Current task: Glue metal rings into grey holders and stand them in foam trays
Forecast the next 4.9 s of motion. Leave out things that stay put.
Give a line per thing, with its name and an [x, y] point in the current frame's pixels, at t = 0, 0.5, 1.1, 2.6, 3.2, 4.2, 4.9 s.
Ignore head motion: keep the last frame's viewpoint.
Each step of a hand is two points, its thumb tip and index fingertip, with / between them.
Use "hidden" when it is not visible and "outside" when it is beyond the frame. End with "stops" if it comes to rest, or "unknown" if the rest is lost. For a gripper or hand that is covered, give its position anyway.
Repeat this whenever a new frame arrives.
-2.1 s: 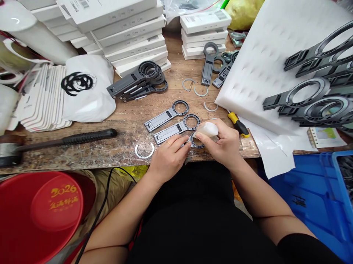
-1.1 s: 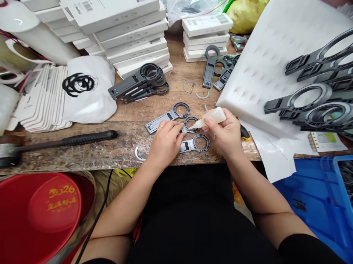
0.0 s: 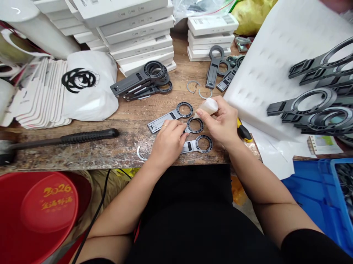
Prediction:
small translucent glue bottle: [208, 108] [219, 115] [213, 107] [217, 111] [196, 100] [197, 89] [199, 90]
left hand: [186, 132]/[188, 127] [186, 132]/[188, 127] [186, 132]/[188, 127] [183, 127]/[184, 119] [176, 119]/[175, 116] stops
right hand: [195, 110]/[203, 110] [207, 118]/[213, 117] [201, 109]/[207, 110] [209, 109]/[213, 109] [187, 101]/[195, 102] [187, 93]/[195, 90] [186, 94]/[197, 94]

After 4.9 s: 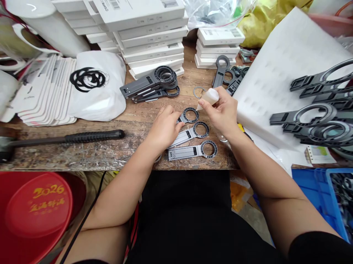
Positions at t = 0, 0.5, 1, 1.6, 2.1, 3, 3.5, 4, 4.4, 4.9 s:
small translucent glue bottle: [209, 98] [197, 96] [200, 105] [226, 115] [170, 119] [126, 113] [132, 119] stops
grey ring holder: [193, 151] [193, 151] [193, 151] [193, 151] [193, 151] [193, 151] [193, 151] [198, 149] [199, 149] [201, 149]
grey ring holder: [183, 117] [183, 117] [183, 118] [183, 118] [176, 122] stops
silver open metal ring: [150, 157] [150, 157] [150, 157] [150, 157] [150, 157] [153, 156] [196, 161] [211, 149] stops
left hand: [182, 123]/[182, 120] [182, 123]/[182, 120] [182, 122]/[182, 119] [185, 124]/[186, 114] [190, 146]/[179, 123] [134, 129]/[122, 112] [189, 161]/[187, 168] [201, 157]/[207, 149] [196, 158]/[208, 155] [195, 158]/[205, 155]
right hand: [196, 100]/[205, 101] [182, 101]/[193, 99] [187, 111]/[196, 110] [235, 106]/[225, 110] [181, 111]/[163, 130] [155, 166]/[154, 165] [204, 165]/[197, 159] [218, 147]/[215, 146] [216, 149]/[212, 147] [227, 139]/[226, 135]

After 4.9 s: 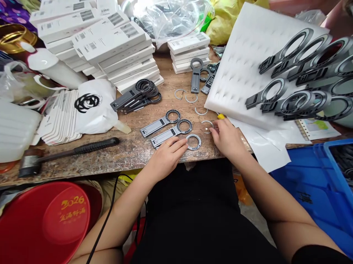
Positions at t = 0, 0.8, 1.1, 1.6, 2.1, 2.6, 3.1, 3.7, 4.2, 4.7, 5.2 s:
grey ring holder: [172, 132] [172, 132] [172, 132] [179, 130] [180, 130] [181, 130] [177, 129] [174, 132] stops
grey ring holder: [161, 123] [161, 123] [161, 123] [161, 123] [161, 123] [161, 123] [161, 123] [161, 123] [168, 120] stops
silver open metal ring: [207, 126] [188, 119] [183, 122] [184, 127] stops
silver open metal ring: [201, 111] [201, 111] [201, 111] [201, 111] [201, 111] [201, 111] [197, 113] [171, 111] [173, 116] stops
left hand: [181, 152]/[190, 148] [187, 117]/[185, 124] [175, 125]/[177, 124] [177, 134]/[182, 130] [179, 136]/[183, 129] [179, 139]/[183, 131] [173, 136]/[178, 126] [163, 116]/[166, 116] [167, 126]/[171, 120] stops
right hand: [211, 130]/[210, 127] [193, 117]/[187, 111] [186, 116]/[184, 115] [185, 120]/[182, 121] [197, 130]/[188, 125] [201, 133]/[189, 126] [202, 118]/[201, 119] [176, 109]/[174, 111] [175, 110]/[171, 111] [187, 119]/[178, 115] [175, 118]/[167, 114]

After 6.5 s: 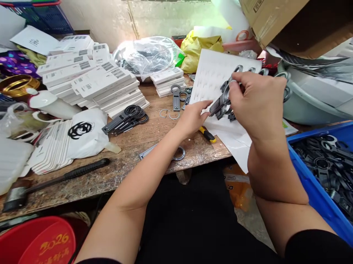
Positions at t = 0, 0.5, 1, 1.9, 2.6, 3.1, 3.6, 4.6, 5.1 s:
grey ring holder: [175, 154] [175, 154] [175, 154] [175, 154] [175, 154] [163, 146] [189, 102] [197, 91] [200, 85]
grey ring holder: hidden hidden hidden [208, 110] [198, 110] [203, 104] stops
grey ring holder: [220, 102] [220, 105] [212, 109] hidden hidden [214, 104] stops
silver open metal ring: [179, 153] [179, 153] [179, 153] hidden hidden [171, 141] [196, 91] [200, 82] [202, 78]
silver open metal ring: hidden hidden hidden [218, 104] hidden hidden hidden [206, 99] [206, 99]
grey ring holder: [121, 119] [121, 119] [121, 119] [121, 119] [121, 119] [121, 119] [121, 119] [121, 119] [131, 114]
left hand: [204, 113]/[212, 102] [211, 112]/[220, 103] [205, 114]/[211, 109] [195, 122]/[201, 111] [198, 113]/[205, 105] [157, 153]/[159, 146] [179, 120]/[178, 104] [186, 125]/[189, 110] [131, 123]/[120, 112]
right hand: [230, 84]/[224, 82] [227, 83]/[224, 86] [210, 97]/[212, 96] [212, 90]/[208, 95] unknown

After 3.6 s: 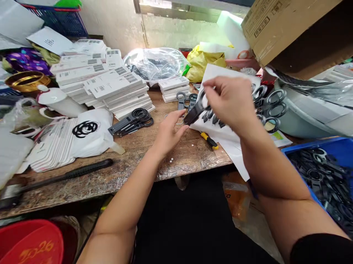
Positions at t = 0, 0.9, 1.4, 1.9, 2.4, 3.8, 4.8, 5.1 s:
grey ring holder: [196, 110] [204, 99] [206, 95] stops
silver open metal ring: [205, 100] [208, 92] [209, 89] stops
grey ring holder: [127, 121] [127, 121] [137, 116] [138, 116] [171, 151] [155, 142] stops
grey ring holder: hidden hidden hidden hidden [174, 153] [168, 150] [164, 155] [162, 152]
grey ring holder: hidden hidden hidden hidden [173, 156] [172, 154] [180, 164] [175, 159]
left hand: [186, 125]/[186, 111] [190, 130]/[194, 117] [137, 125]/[127, 114] [132, 126]/[131, 119] [162, 160]/[165, 150] [163, 157]/[165, 149] [179, 172]/[179, 157] [173, 167]/[174, 155]

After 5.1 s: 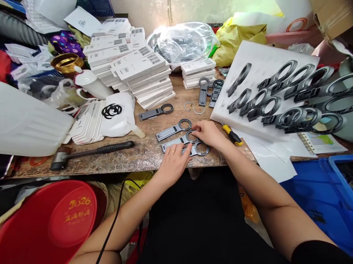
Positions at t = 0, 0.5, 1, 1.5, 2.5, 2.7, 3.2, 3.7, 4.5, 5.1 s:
small translucent glue bottle: [138, 131] [138, 131] [138, 131] [138, 131] [138, 131] [138, 131] [135, 129] [153, 132] [216, 135] [208, 138]
grey ring holder: [192, 150] [188, 151] [185, 151] [185, 151] [185, 151] [185, 151] [185, 151] [185, 151] [192, 150] [191, 150]
grey ring holder: [157, 112] [154, 113] [164, 119] [170, 117] stops
left hand: [190, 157]/[191, 145] [182, 157]/[182, 148] [176, 140]/[168, 124] [176, 134]/[164, 123] [174, 135]/[164, 122] [171, 134]/[163, 121] [140, 132]/[122, 121] [157, 130]/[154, 126] [190, 156]/[193, 151] [189, 156]/[193, 151]
right hand: [193, 133]/[191, 130] [166, 113]/[162, 108] [172, 120]/[164, 112] [178, 119]/[173, 112] [179, 122]/[175, 111] [178, 120]/[174, 111] [185, 110]/[180, 105] [192, 136]/[189, 129] [210, 135]/[212, 133] [199, 141]/[203, 137]

